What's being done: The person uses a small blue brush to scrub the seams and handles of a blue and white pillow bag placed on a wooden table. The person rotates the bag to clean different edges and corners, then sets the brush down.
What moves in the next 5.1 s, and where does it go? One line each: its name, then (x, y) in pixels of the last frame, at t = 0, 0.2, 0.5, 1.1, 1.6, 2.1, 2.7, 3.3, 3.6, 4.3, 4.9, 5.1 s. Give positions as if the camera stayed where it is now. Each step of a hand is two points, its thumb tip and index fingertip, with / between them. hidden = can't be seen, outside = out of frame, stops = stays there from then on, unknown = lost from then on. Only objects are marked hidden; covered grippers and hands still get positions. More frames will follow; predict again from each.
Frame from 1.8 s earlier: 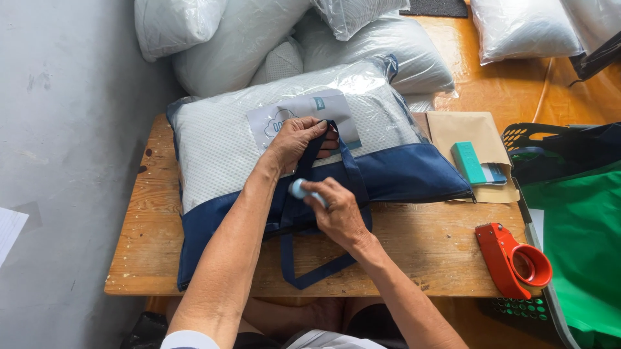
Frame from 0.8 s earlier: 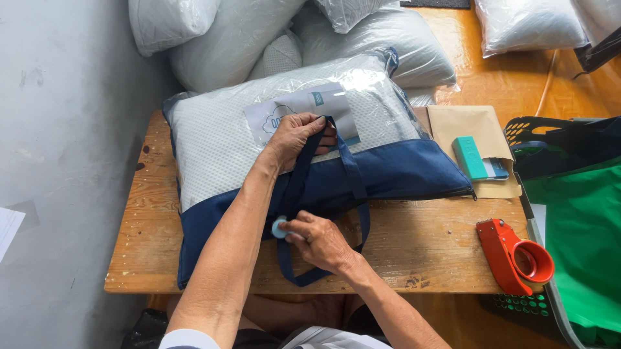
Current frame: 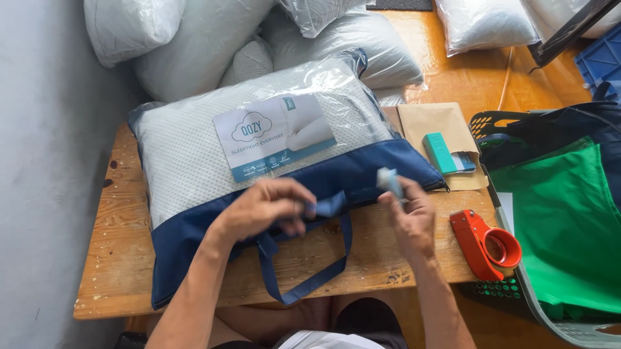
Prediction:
blue and white pillow bag: (274, 155) (276, 159) (259, 151) (266, 160) (267, 159) (265, 162) (269, 161) (266, 164) (267, 164) (266, 165) stops
small light blue brush: (392, 184) (440, 174) (363, 238) (334, 280) (281, 331) (298, 304) (303, 309) (303, 308) (306, 308) (280, 327) (279, 328) (278, 323)
left hand: (301, 205)/(314, 201) (286, 239)/(289, 244) (219, 184)/(232, 196) (251, 285)/(244, 284) (262, 299)/(269, 312) (261, 301)/(277, 295) (259, 329)/(263, 329) (266, 334)/(275, 319) (273, 328)/(276, 304) (269, 321)/(277, 310) (250, 300)/(278, 302) (258, 306)/(283, 308)
right hand: (382, 198)/(385, 181) (427, 174)/(438, 180) (350, 243)/(353, 238) (320, 297)/(330, 273) (282, 337)/(277, 314) (293, 317)/(290, 297) (299, 316)/(299, 291) (283, 317)/(302, 326) (284, 317)/(302, 327) (294, 325)/(275, 323) (290, 331)/(282, 323) (287, 327)/(283, 318)

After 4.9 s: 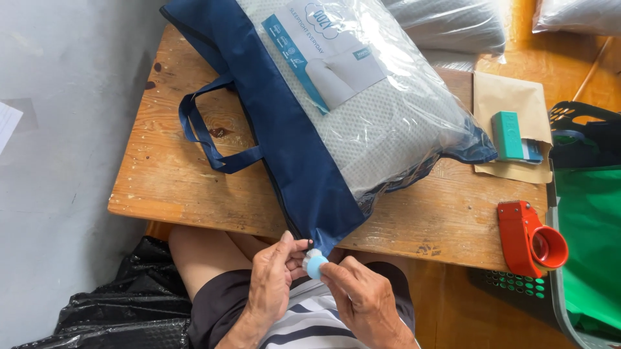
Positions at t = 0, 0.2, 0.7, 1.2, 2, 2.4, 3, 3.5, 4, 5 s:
blue and white pillow bag: (332, 99) (331, 101) (330, 99) (330, 99) (332, 100) (333, 99) (331, 100) (331, 101) (331, 104) (328, 112)
small light blue brush: (319, 268) (320, 262) (326, 254) (323, 245) (312, 282) (311, 311) (335, 244) (351, 241) (401, 229) (358, 234)
left hand: (288, 234)/(312, 243) (297, 242)/(319, 250) (291, 240)/(315, 247) (317, 263)/(315, 250) (310, 266)/(295, 257) (313, 270)/(296, 255) (306, 269)/(286, 251) (305, 254)/(316, 239) (277, 252)/(287, 235) (300, 233)/(315, 229)
right hand: (329, 273)/(324, 264) (327, 268)/(325, 259) (334, 260)/(331, 252) (327, 251)/(327, 242) (320, 276)/(318, 278) (317, 300)/(315, 300) (333, 255)/(335, 246) (343, 251)/(346, 242) (398, 240)/(403, 231) (358, 241)/(362, 231)

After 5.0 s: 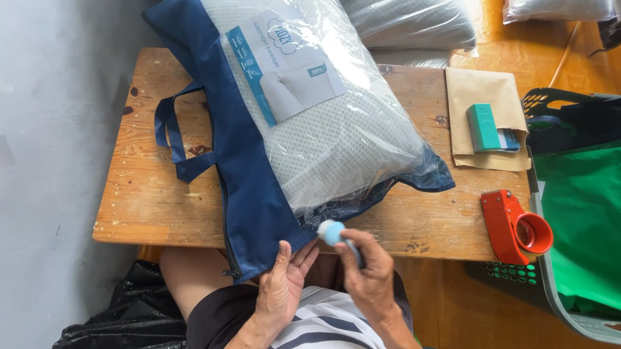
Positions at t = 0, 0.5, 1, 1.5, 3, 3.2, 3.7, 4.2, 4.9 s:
blue and white pillow bag: (301, 121) (297, 121) (293, 122) (290, 126) (282, 134) (281, 130) (280, 128) (276, 128) (277, 134)
small light blue brush: (340, 238) (322, 240) (327, 247) (321, 245) (333, 238) (359, 224) (332, 238) (351, 231) (364, 233)
left hand: (284, 243)/(300, 237) (288, 240)/(311, 238) (275, 241)/(293, 236) (294, 237)/(315, 235) (317, 233)/(331, 229) (315, 232)/(315, 252) (308, 234)/(317, 239) (319, 218)/(346, 224) (335, 219)/(359, 231)
right hand: (341, 246)/(344, 236) (320, 247)/(323, 238) (325, 255)/(327, 245) (322, 247)/(325, 238) (335, 244)/(336, 235) (353, 232)/(355, 223) (333, 242)/(336, 234) (349, 237)/(354, 228) (362, 239)/(367, 232)

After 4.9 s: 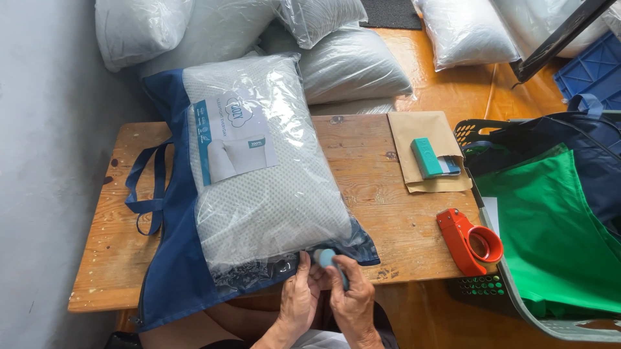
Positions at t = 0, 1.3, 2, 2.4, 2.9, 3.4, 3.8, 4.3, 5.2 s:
blue and white pillow bag: (244, 184) (246, 182) (245, 180) (229, 184) (258, 184) (291, 158) (286, 156) stops
small light blue brush: (332, 264) (386, 261) (373, 264) (343, 301) (435, 250) (327, 252) (321, 274) (280, 300) (260, 327)
left hand: (304, 254)/(329, 263) (330, 255)/(344, 265) (344, 248)/(364, 258) (306, 282)/(323, 296) (131, 259)/(119, 256) (250, 191)/(221, 175) (259, 296)/(263, 302) (265, 298)/(263, 310) (258, 312)/(267, 305)
right hand: (330, 270)/(334, 262) (385, 270)/(389, 263) (375, 273)/(379, 265) (353, 301)/(347, 296) (418, 263)/(438, 243) (311, 261)/(331, 227) (322, 280)/(322, 258) (284, 305)/(282, 282) (265, 327)/(252, 310)

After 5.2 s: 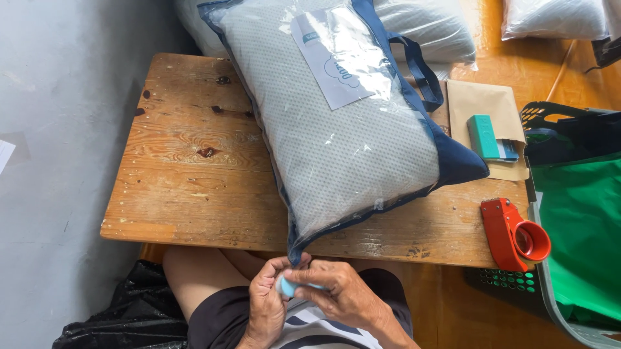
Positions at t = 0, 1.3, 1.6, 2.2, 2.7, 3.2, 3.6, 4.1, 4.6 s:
blue and white pillow bag: (332, 114) (334, 113) (331, 114) (332, 119) (330, 120) (330, 121) (324, 122) stops
small light blue brush: (294, 286) (359, 236) (379, 239) (339, 251) (380, 239) (364, 237) (382, 232) (354, 237) (333, 258)
left hand: (288, 269)/(296, 264) (291, 261)/(285, 267) (311, 252)/(309, 243) (308, 257)/(312, 252) (319, 249)/(322, 250) (314, 249)/(327, 246) (308, 247)/(324, 242) (315, 242)/(333, 242) (307, 246)/(325, 247)
right hand: (297, 286)/(287, 268) (352, 243)/(357, 224) (376, 247)/(381, 229) (339, 255)/(342, 235) (377, 245)/(383, 227) (354, 243)/(358, 226) (374, 236)/(381, 218) (346, 243)/(350, 225) (329, 263)/(331, 246)

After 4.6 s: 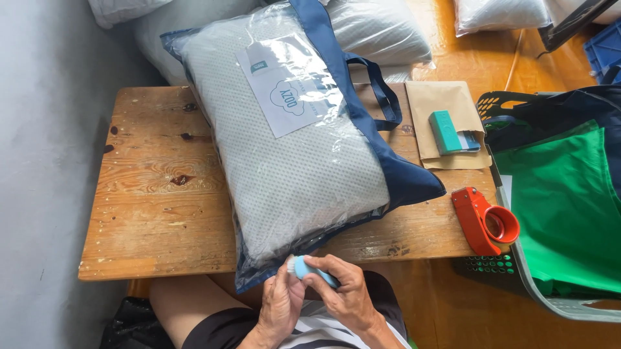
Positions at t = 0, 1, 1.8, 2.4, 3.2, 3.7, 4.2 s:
small light blue brush: (310, 269) (313, 268) (357, 238) (364, 237) (364, 239) (409, 239) (387, 240)
left hand: (287, 260)/(306, 259) (302, 249)/(320, 248) (306, 247)/(328, 241) (320, 237)/(339, 233) (334, 236)/(351, 236) (330, 239)/(345, 236) (350, 236)/(366, 234)
right hand: (307, 275)/(307, 258) (315, 274)/(313, 261) (348, 243)/(351, 236) (358, 242)/(364, 232) (359, 243)/(366, 233) (401, 241)/(409, 233) (380, 244)/(388, 235)

